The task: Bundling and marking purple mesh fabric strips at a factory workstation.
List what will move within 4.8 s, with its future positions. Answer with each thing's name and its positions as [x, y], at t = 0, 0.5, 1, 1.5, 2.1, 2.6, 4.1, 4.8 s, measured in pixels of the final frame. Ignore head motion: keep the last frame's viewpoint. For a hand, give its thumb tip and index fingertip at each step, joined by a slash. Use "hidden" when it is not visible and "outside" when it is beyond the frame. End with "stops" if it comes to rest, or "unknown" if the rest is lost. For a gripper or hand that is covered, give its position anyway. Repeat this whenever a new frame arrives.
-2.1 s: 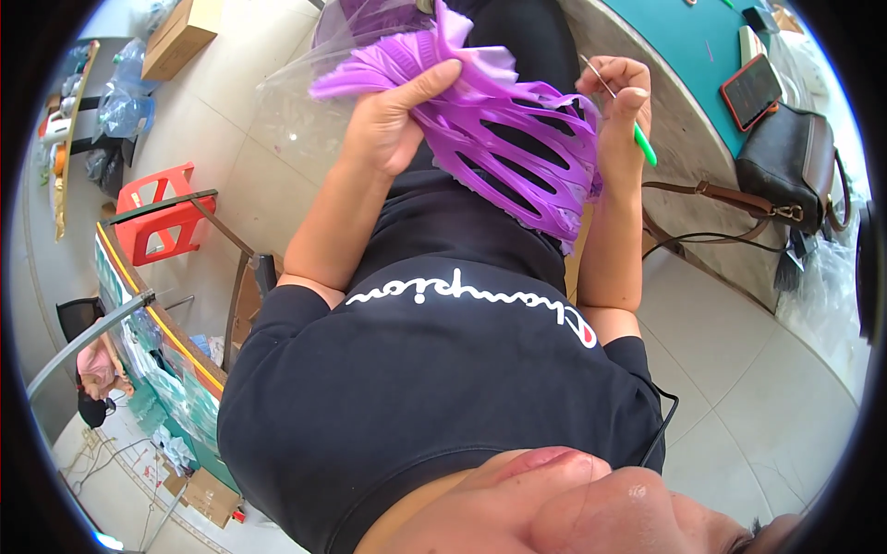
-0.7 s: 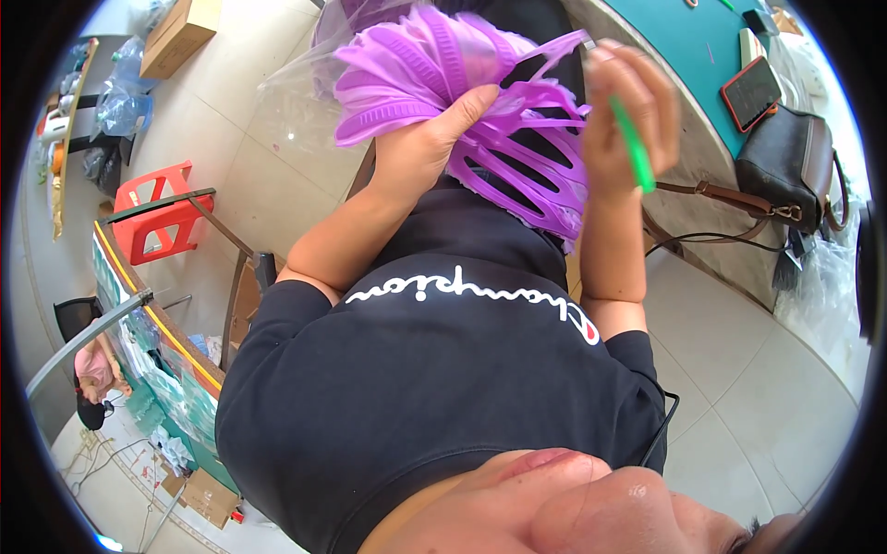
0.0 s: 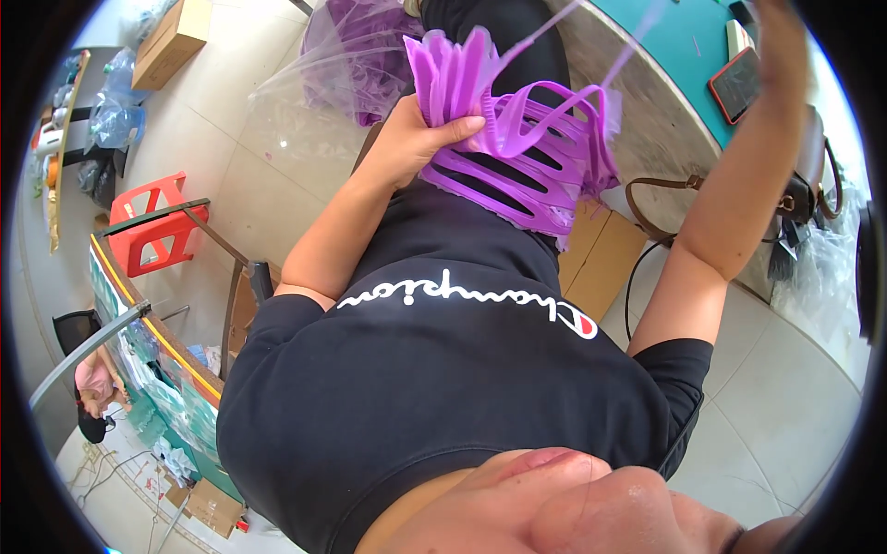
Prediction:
green-handled pick tool: [661, 144] [550, 186] [545, 185] [593, 113] [686, 73] [766, 49] hidden hidden
purple molded sheet of straps: [506, 150] [486, 152] [484, 152] [493, 145] [495, 141] [487, 147] stops
purple slotted rubber strap: hidden hidden hidden hidden [640, 96] [621, 22] hidden hidden
left hand: [475, 119]/[476, 111] [470, 78]/[478, 79] [468, 78]/[475, 81] [462, 74]/[467, 76] [398, 58]/[403, 58] [442, 46]/[422, 12] [352, 81]/[358, 83] outside
right hand: outside [497, 128]/[505, 113] [498, 122]/[503, 111] [530, 78]/[533, 82] [765, 81]/[764, 86] outside unknown

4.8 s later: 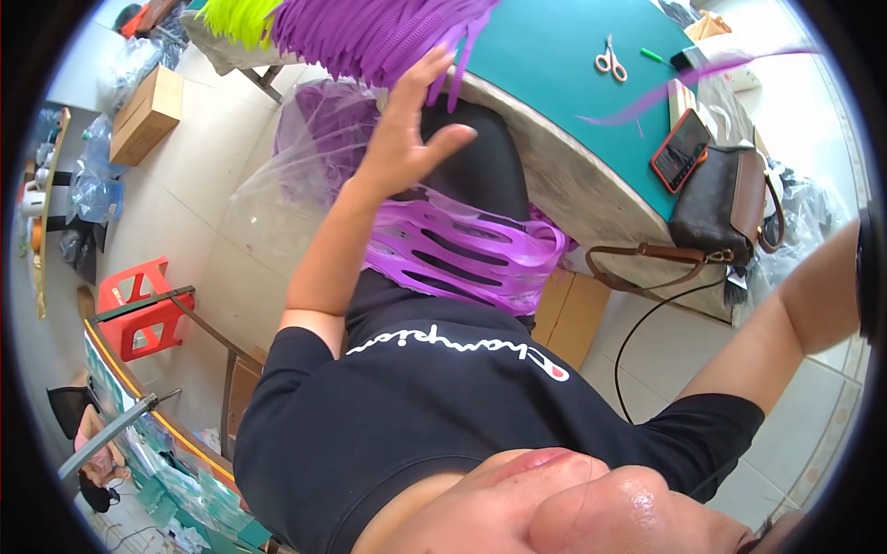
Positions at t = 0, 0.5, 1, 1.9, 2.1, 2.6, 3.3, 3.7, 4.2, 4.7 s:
green-handled pick tool: hidden hidden hidden [517, 142] [695, 109] [724, 97] [471, 215] [499, 193] [533, 149] [496, 110]
purple molded sheet of straps: [464, 253] [464, 253] [464, 253] [400, 232] [426, 232] [457, 242] [398, 215] [391, 200] [403, 189] [401, 190]
left hand: [467, 119]/[452, 61] [367, 30]/[371, 27] [332, 146]/[327, 151] [324, 171]/[337, 162] [320, 186]/[323, 172] [367, 195]/[373, 184] [306, 161]/[322, 155] [297, 152]/[312, 143] [310, 140]/[326, 137] [335, 152]/[341, 148]

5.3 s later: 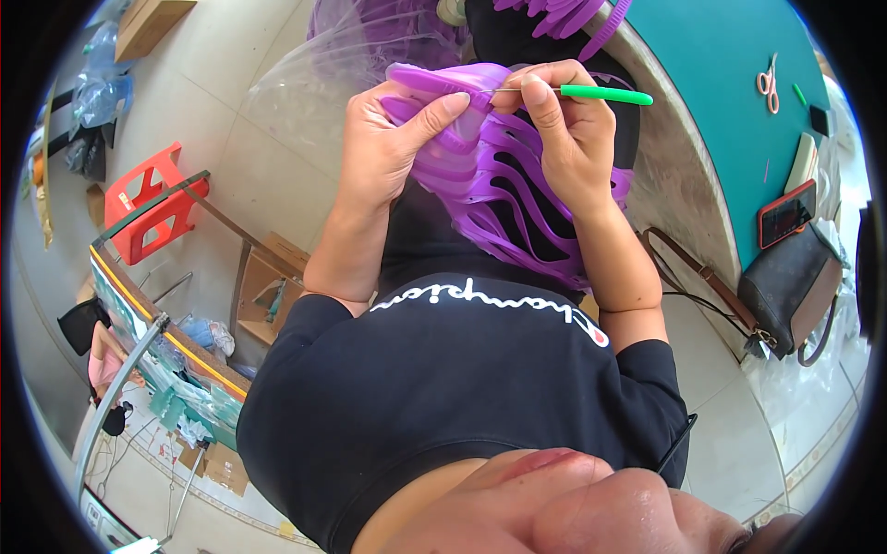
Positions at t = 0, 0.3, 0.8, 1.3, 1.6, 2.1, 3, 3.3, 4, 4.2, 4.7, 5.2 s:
green-handled pick tool: [601, 94] [567, 159] [843, 175] [602, 213] [599, 214] [603, 163] [679, 181] [782, 336] [788, 324] [706, 186] [695, 201] [677, 216]
purple molded sheet of straps: [492, 177] [495, 178] [536, 190] [505, 194] [505, 198] [518, 197] [536, 197] [539, 206] stops
purple slotted rubber strap: hidden hidden hidden hidden hidden hidden [579, 99] [722, 225] [694, 162] [525, 104] [586, 138] [588, 136]
left hand: [460, 96]/[463, 84] [468, 104]/[467, 90] [459, 133]/[460, 128] [478, 84]/[482, 77] [487, 92]/[488, 84] [492, 98]/[488, 95] [519, 162]/[529, 73] [550, 162]/[540, 82] [603, 189]/[588, 137] [601, 169]/[596, 163] [602, 164]/[603, 160] [602, 164]/[600, 156]
right hand: [530, 86]/[519, 83] [511, 94]/[516, 85] unknown

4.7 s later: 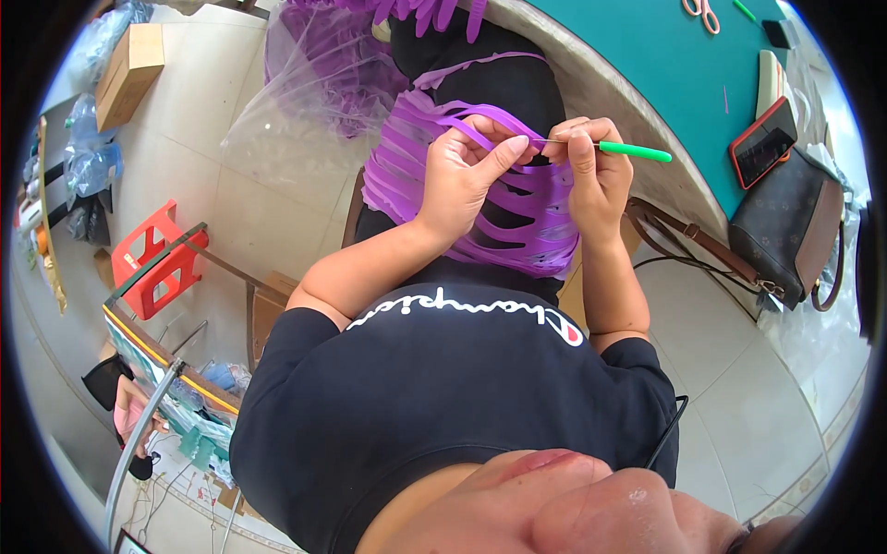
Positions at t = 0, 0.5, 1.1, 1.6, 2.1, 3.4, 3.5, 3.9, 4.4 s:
green-handled pick tool: [631, 151] [615, 173] [669, 134] [665, 104] [781, 120] [595, 177] [586, 175] [582, 171] [671, 69]
purple slotted rubber strap: [492, 119] [494, 117] [527, 136] [522, 165] [425, 127] [424, 142] [425, 143] [431, 143] [411, 127]
pink-handled scissors: [701, 8] [701, 8] [701, 8] [701, 8] [701, 8] [533, 190] [529, 189] [523, 184] [661, 48]
left hand: [517, 141]/[521, 137] [519, 141]/[516, 133] [532, 215]/[541, 190] [522, 251]/[535, 228] [469, 142]/[479, 117] [474, 166]/[486, 124] [476, 171]/[491, 128] [483, 174]/[495, 131] [451, 140]/[457, 104]
right hand: [577, 132]/[562, 137] [550, 142]/[551, 138] [621, 66]/[618, 60] [602, 65]/[594, 61] [740, 70]/[723, 65] [563, 240]/[543, 206] [554, 237]/[537, 201] [548, 234]/[529, 194] [650, 78]/[668, 61]

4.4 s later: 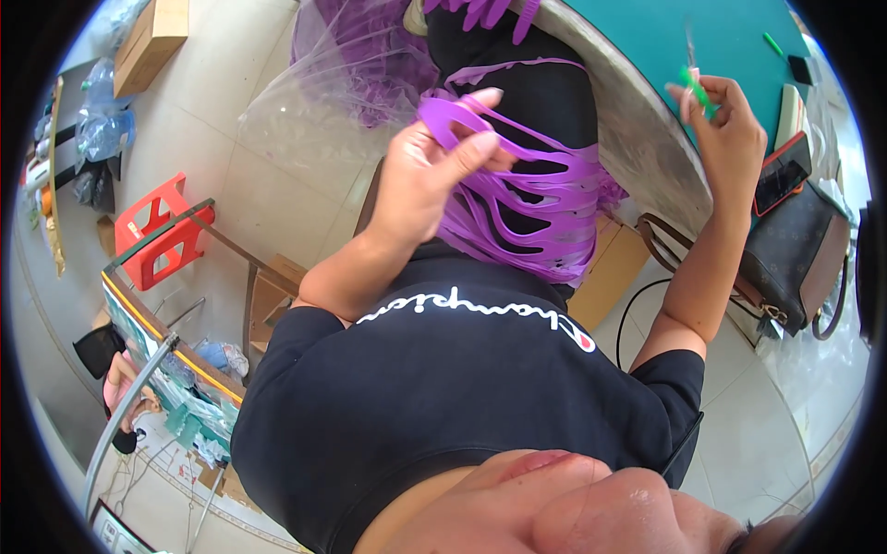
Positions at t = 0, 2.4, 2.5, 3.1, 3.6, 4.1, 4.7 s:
green-handled pick tool: [699, 93] hidden hidden hidden hidden [648, 84] [632, 150]
purple molded sheet of straps: [506, 205] [506, 205] [506, 205] [506, 205] [506, 205] [506, 205] [490, 185]
purple slotted rubber strap: [450, 119] hidden hidden outside outside hidden hidden
left hand: [490, 136]/[496, 102] [702, 244]/[736, 184] [686, 213]/[697, 171] [473, 39]/outside outside [395, 150]/[392, 174] [391, 131]/[414, 117]

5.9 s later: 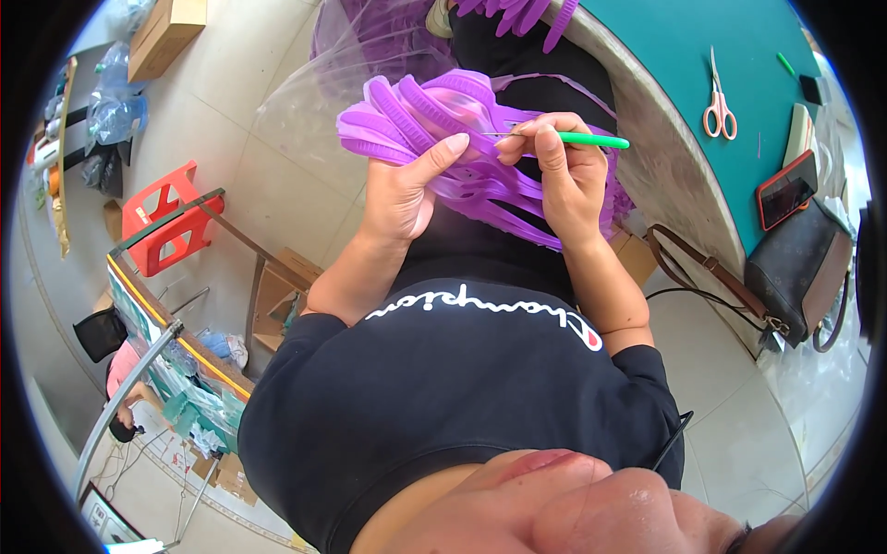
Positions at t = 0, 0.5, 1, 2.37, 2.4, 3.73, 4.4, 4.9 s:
green-handled pick tool: [589, 140] [585, 146] [763, 102] [559, 188] [570, 184] [739, 218] hidden hidden
purple molded sheet of straps: [478, 163] [480, 164] [517, 167] [485, 153] [486, 153] [522, 168] [559, 192] [555, 189]
purple slotted rubber strap: hidden hidden hidden hidden hidden [646, 158] [828, 353] hidden
left hand: [461, 137]/[448, 97] [462, 142]/[447, 101] [475, 245]/[491, 168] [481, 127]/[474, 118] [482, 128]/[476, 118] [533, 178]/[497, 95] [585, 202]/[587, 124] [663, 283]/[704, 259]
right hand: [548, 129]/[524, 129] [532, 138]/[520, 135] [700, 45]/[697, 33] [534, 164]/[531, 155] [539, 168]/[536, 159] [733, 196]/[737, 187] unknown

